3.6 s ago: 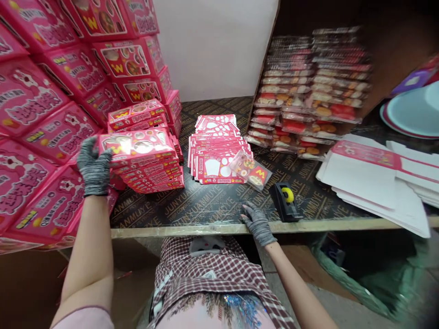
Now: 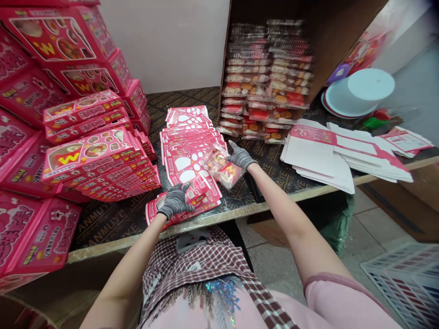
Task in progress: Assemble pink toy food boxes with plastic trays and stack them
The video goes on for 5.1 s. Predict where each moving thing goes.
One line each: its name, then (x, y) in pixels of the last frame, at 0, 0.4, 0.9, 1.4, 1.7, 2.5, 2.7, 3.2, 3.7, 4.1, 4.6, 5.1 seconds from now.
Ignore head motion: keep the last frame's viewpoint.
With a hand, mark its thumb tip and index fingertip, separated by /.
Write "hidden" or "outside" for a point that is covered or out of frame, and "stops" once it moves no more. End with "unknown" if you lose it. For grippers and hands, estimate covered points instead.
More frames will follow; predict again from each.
pink toy food box: (180, 198) (169, 204) (163, 205) (174, 214) (177, 216) (203, 198) (210, 184) (217, 189) (215, 193) (216, 194) (210, 196) (211, 195)
clear plastic tray of toy food: (224, 168) (213, 185) (225, 189) (223, 233) (230, 233) (198, 163) (205, 156) (216, 174) (215, 182) hidden hidden hidden
left hand: (192, 209)/(188, 183) (182, 213)/(177, 187) (179, 216)/(168, 188) (186, 229)/(193, 206) (185, 229)/(197, 211) (194, 204)/(195, 177) (198, 197)/(193, 176) unknown
right hand: (225, 160)/(226, 142) (221, 189)/(212, 168) (224, 184)/(218, 172) (218, 227)/(216, 223) (223, 223)/(213, 212) (210, 200)/(206, 191) (218, 189)/(219, 184) (229, 167)/(226, 169) (233, 174)/(224, 168) (239, 177)/(227, 180) (229, 191)/(224, 187) (267, 192)/(269, 194)

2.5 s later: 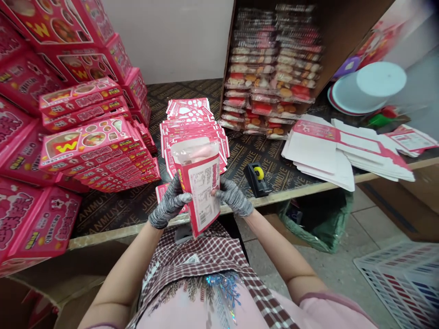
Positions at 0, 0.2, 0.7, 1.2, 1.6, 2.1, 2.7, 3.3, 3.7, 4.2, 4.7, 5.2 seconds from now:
pink toy food box: (202, 190) (209, 177) (216, 182) (214, 186) (215, 187) (211, 187) (213, 187) (216, 188) (215, 188) (216, 187) (211, 190) (217, 177)
clear plastic tray of toy food: (197, 153) (205, 146) (215, 165) (214, 173) hidden hidden hidden hidden hidden hidden hidden hidden
right hand: (209, 192)/(205, 183) (217, 181)/(219, 176) (229, 159)/(226, 161) (233, 166)/(224, 160) (238, 169)/(227, 172) (228, 183)/(223, 179) (266, 186)/(268, 188) (267, 192)/(268, 197) (261, 190)/(254, 187) (225, 190)/(213, 193) (209, 205)/(196, 218) (248, 155)/(233, 158)

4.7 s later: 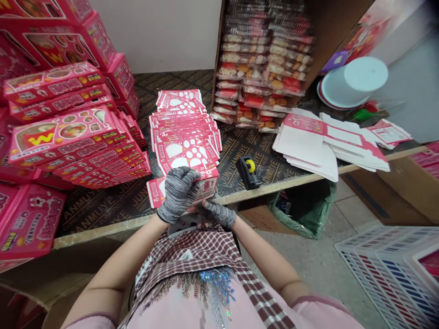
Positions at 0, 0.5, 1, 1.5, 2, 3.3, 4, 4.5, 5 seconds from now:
pink toy food box: (202, 185) (208, 171) (202, 180) (203, 186) (203, 185) (210, 182) (213, 181) (214, 183) (196, 171)
left hand: (199, 180)/(198, 175) (191, 188)/(185, 175) (186, 169)/(190, 162) (195, 184)/(192, 179) (192, 184)/(194, 185) (203, 181)/(210, 173) (203, 188)/(210, 179) (208, 183)/(211, 179) (179, 181)/(155, 157)
right hand: (200, 199)/(188, 213) (239, 149)/(224, 152) (220, 160)/(213, 160) (220, 174)/(217, 174) (219, 174)/(215, 174) (262, 184)/(262, 188) (224, 179)/(210, 186) (219, 185)/(220, 181) (208, 185)/(208, 173)

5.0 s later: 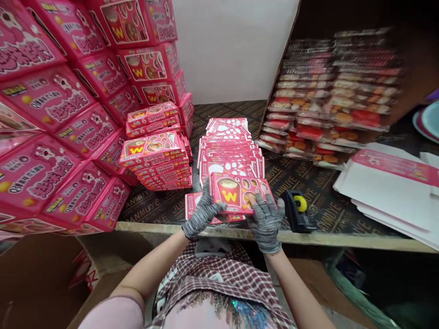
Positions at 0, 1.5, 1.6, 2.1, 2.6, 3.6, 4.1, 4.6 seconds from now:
pink toy food box: (241, 194) (148, 137) stops
pink toy food box: (195, 205) (215, 202) (215, 196) (213, 200) (211, 196) (192, 201) (202, 201) (202, 207)
clear plastic tray of toy food: hidden hidden hidden (271, 140) (283, 147) (253, 192) (250, 196) (248, 194)
clear plastic tray of toy food: hidden hidden hidden hidden (292, 129) (292, 189) (292, 182) (292, 182)
left hand: (224, 200)/(205, 173) (224, 219)/(226, 189) (225, 211)/(227, 185) (225, 213)/(226, 186) (224, 205)/(223, 182) (206, 212)/(198, 185) (211, 215)/(207, 187) (208, 223)/(213, 198)

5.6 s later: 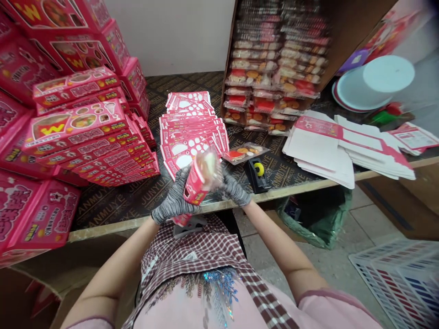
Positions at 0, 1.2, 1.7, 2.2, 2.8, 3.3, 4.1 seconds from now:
pink toy food box: (195, 187) (212, 176) (210, 180) (215, 180) (212, 181) (215, 181) (217, 179)
right hand: (211, 187)/(205, 169) (221, 155)/(221, 144) (230, 159)/(223, 154) unknown

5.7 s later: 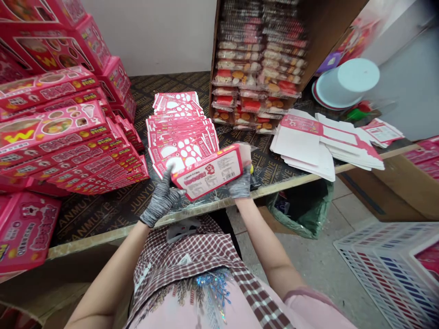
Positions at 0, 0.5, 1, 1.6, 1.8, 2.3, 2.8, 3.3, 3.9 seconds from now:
pink toy food box: (210, 172) (204, 177) (197, 183) (199, 185) (198, 184) (203, 186) stops

